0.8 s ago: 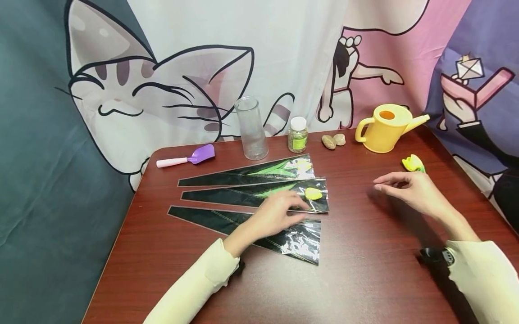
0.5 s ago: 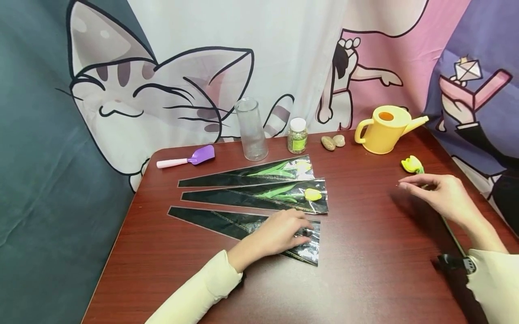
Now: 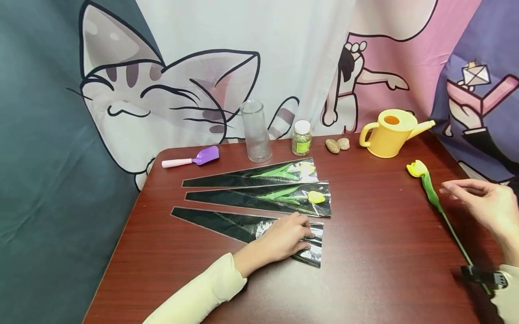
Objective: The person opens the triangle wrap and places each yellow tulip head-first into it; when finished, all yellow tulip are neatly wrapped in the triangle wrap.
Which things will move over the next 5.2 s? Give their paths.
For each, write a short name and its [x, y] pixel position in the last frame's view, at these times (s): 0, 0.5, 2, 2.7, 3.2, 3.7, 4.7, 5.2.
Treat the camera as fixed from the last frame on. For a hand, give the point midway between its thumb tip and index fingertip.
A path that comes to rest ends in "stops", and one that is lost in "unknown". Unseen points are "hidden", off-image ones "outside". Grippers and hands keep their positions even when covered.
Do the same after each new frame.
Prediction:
black triangular flower wrap: [246, 228] [245, 230] [243, 239] [242, 238] [244, 235] [245, 233] [248, 230] [251, 230]
yellow tulip with green stem: [441, 211] [441, 211] [439, 212] [437, 212] [439, 204] [425, 196] [397, 209] [365, 218]
left hand: [313, 243] [310, 238] [313, 237] [313, 236] [315, 236] [316, 234] [319, 228] [323, 225]
right hand: [447, 186] [446, 192] [448, 215] [446, 219] [442, 211] [433, 201] [392, 214] [362, 222]

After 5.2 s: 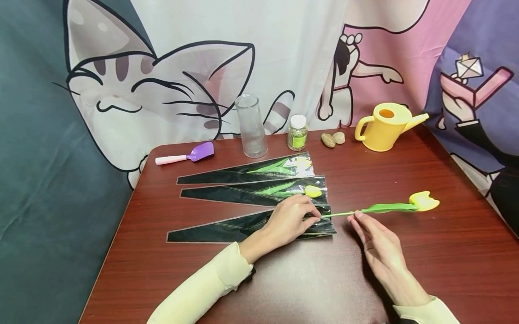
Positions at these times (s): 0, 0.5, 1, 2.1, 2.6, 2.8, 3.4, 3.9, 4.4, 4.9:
yellow tulip with green stem: [362, 212] [339, 217] [332, 218] [332, 226] [332, 226] [333, 227] [325, 223] [320, 228] stops
right hand: [359, 216] [337, 223] [335, 226] [370, 221] [372, 224] [372, 226] [363, 224] [340, 229] [339, 225] [357, 227]

